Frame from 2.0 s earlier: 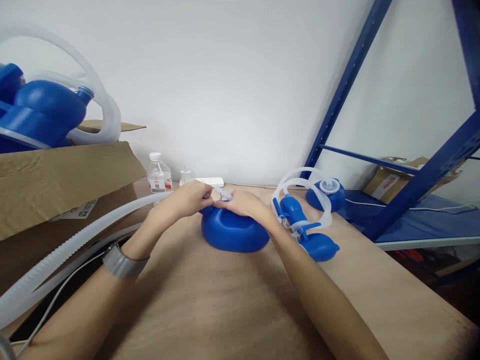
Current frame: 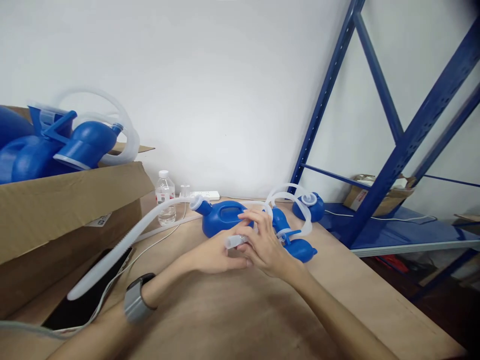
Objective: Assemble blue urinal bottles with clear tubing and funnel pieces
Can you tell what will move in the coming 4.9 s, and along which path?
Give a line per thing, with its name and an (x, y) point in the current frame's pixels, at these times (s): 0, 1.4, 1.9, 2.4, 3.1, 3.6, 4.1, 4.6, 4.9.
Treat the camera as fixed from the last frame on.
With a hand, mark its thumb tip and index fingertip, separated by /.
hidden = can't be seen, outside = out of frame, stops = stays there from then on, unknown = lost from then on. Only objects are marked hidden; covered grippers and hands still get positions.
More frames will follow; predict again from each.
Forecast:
clear corrugated tube: (127, 241) (120, 244) (126, 250) (131, 252) (140, 268) (140, 276) stops
blue funnel cup with handle: (301, 250) hidden (224, 244) (207, 242) (209, 271) (205, 250) (206, 252) (210, 260) (209, 259)
right hand: (240, 242)/(234, 233) (309, 215)/(292, 202) (264, 223)/(255, 217) (241, 243)/(241, 241) (239, 265)/(236, 265) (241, 251)/(233, 241) (240, 252)/(235, 244) (239, 254)/(232, 248) (238, 253)/(236, 247)

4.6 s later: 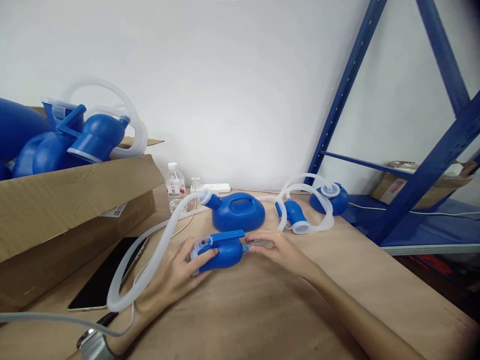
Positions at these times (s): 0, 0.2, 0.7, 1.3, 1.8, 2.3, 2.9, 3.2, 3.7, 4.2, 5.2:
blue urinal bottle: (239, 212) (239, 212) (239, 212) (239, 212) (239, 212) (239, 212) (239, 212) (239, 212) (240, 222) (252, 171) (287, 166)
clear corrugated tube: (150, 268) (149, 268) (147, 266) (149, 268) (146, 266) (148, 265) (144, 260) (131, 249) (148, 257) (181, 261) (190, 201)
blue funnel cup with handle: (221, 252) (219, 252) (225, 259) (216, 244) (226, 250) (229, 243) (236, 246) (239, 212) (234, 210) (259, 188) (260, 198)
left hand: (207, 263)/(216, 251) (206, 263)/(216, 250) (207, 265)/(216, 252) (204, 257)/(209, 241) (211, 265)/(205, 235) (206, 254)/(206, 230) (214, 262)/(216, 238) (208, 250)/(197, 217) (203, 254)/(198, 223) (204, 260)/(202, 230) (201, 227)/(191, 200)
right hand: (249, 248)/(243, 241) (248, 247)/(247, 240) (242, 249)/(244, 250) (253, 238)/(246, 229) (251, 241)/(241, 234) (249, 247)/(249, 242) (240, 261)/(237, 227) (246, 220)/(240, 197) (245, 222)/(228, 201) (268, 198)/(257, 182) (268, 209)/(262, 186)

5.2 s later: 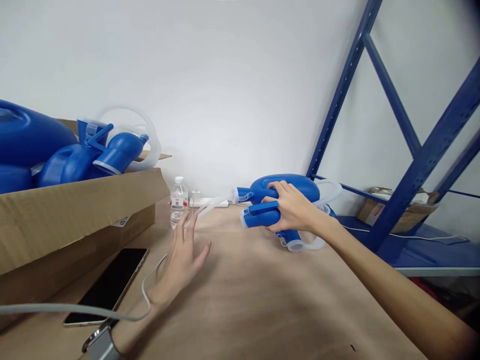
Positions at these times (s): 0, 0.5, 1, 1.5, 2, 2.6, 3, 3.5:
blue urinal bottle: (285, 187) (265, 237) (259, 232) (267, 252) (272, 238) (265, 247) stops
clear corrugated tube: (197, 214) (193, 231) (184, 229) (191, 232) (194, 231) (196, 240) stops
blue funnel cup with handle: (261, 215) (249, 238) (282, 192) (226, 177) (244, 168) (241, 276) (213, 271) (211, 224)
left hand: (206, 240)/(199, 213) (194, 234)/(196, 236) (189, 228)/(183, 228) (190, 230)/(193, 232) (201, 231)/(196, 242) (202, 213)/(201, 227) (206, 219)/(214, 225) (198, 223)/(192, 212)
right hand: (268, 225)/(263, 204) (260, 251)/(244, 223) (281, 202)/(275, 181) (226, 191)/(230, 162) (237, 179)/(246, 159) (231, 271)/(210, 231) (225, 264)/(209, 249) (218, 230)/(217, 210)

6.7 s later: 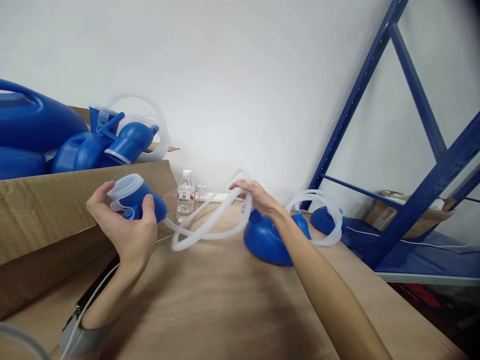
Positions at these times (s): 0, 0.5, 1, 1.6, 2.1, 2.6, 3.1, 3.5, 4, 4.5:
clear corrugated tube: (204, 230) (250, 279) (255, 266) (252, 281) (248, 324) (245, 358) (252, 358) (242, 338) (238, 335) (211, 282)
blue funnel cup with handle: (139, 200) (173, 213) (195, 222) (209, 225) (185, 216) (178, 209) (189, 192) (162, 184) (128, 173) (173, 185)
right hand: (235, 183)/(230, 190) (284, 177)/(270, 187) (284, 180)/(269, 186) (267, 191)/(259, 195) (267, 190)/(248, 203) (248, 186)/(237, 204) (238, 193)/(235, 188) (233, 212)/(234, 182) (243, 199)/(245, 179) (240, 197)/(247, 175)

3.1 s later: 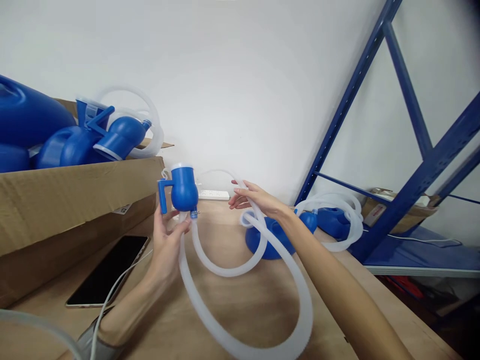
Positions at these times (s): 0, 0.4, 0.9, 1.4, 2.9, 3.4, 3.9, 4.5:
blue urinal bottle: (269, 239) (269, 239) (269, 239) (269, 239) (269, 239) (282, 244) (276, 249) (282, 239)
clear corrugated tube: (244, 350) (234, 332) (230, 328) (205, 279) (188, 251) (177, 265) (178, 277) (189, 303)
blue funnel cup with handle: (183, 189) (154, 181) (119, 169) (166, 182) (56, 156) (7, 165) (110, 184) (177, 196)
left hand: (191, 217)/(170, 198) (186, 208)/(158, 187) (158, 190)/(146, 183) (167, 206)/(183, 198) (144, 187)/(124, 185) (89, 168)/(92, 168) unknown
right hand: (232, 190)/(230, 185) (227, 209)/(229, 180) (237, 196)/(240, 177) (234, 194)/(241, 172) (229, 190)/(224, 190) (240, 183)/(234, 178) (241, 178)/(228, 186) (229, 191)/(224, 190)

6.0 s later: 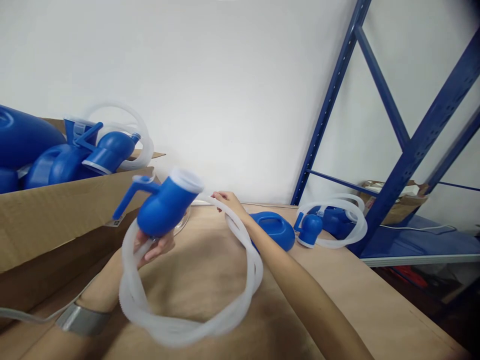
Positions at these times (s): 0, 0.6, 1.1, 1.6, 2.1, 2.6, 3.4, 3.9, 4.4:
blue urinal bottle: (270, 231) (245, 225) stops
clear corrugated tube: (195, 332) (200, 341) (203, 336) (206, 332) (201, 301) (202, 308) (203, 305) (204, 298) (206, 288)
blue funnel cup with handle: (167, 205) (195, 208) (204, 207) (231, 179) (247, 161) (235, 179) (223, 169) (240, 168) (257, 167)
left hand: (179, 216)/(187, 218) (178, 215)/(183, 220) (183, 219)/(186, 210) (189, 229)/(190, 222) (189, 224)/(187, 208) (182, 215)/(176, 204) (185, 222)/(182, 205) (180, 217)/(175, 203) (190, 223)/(187, 215)
right hand: (211, 191)/(210, 199) (199, 226)/(200, 185) (211, 217)/(213, 192) (237, 169)/(240, 157) (258, 148)/(266, 137) (213, 193)/(257, 179) (227, 183)/(223, 167) unknown

